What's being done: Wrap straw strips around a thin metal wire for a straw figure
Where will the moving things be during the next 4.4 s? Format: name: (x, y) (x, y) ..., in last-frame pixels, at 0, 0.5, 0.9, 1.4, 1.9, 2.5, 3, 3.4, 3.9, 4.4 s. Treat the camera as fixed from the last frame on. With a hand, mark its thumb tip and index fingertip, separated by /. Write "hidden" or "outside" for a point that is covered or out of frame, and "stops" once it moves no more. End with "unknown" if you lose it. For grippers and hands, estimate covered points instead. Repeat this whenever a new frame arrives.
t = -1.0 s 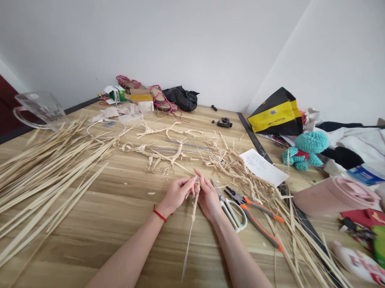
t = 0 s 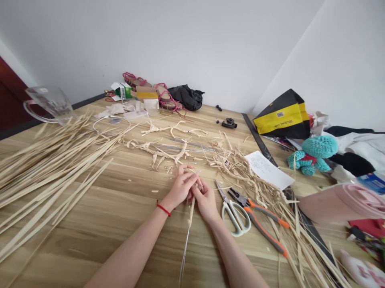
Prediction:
left hand: (197, 175)/(200, 185) (199, 176)/(202, 183) (198, 174)/(205, 181) (190, 168)/(198, 173) (195, 171)/(207, 181) (192, 168)/(206, 181) (193, 174)/(198, 185) (191, 173)/(187, 186) (195, 176)/(187, 185) (190, 169)/(191, 178)
right hand: (191, 184)/(191, 186) (194, 181)/(190, 181) (193, 182)/(192, 194) (195, 181)/(189, 187) (195, 181)/(190, 184) (194, 183)/(189, 186) (197, 187)/(190, 187) (193, 192)/(189, 189) stops

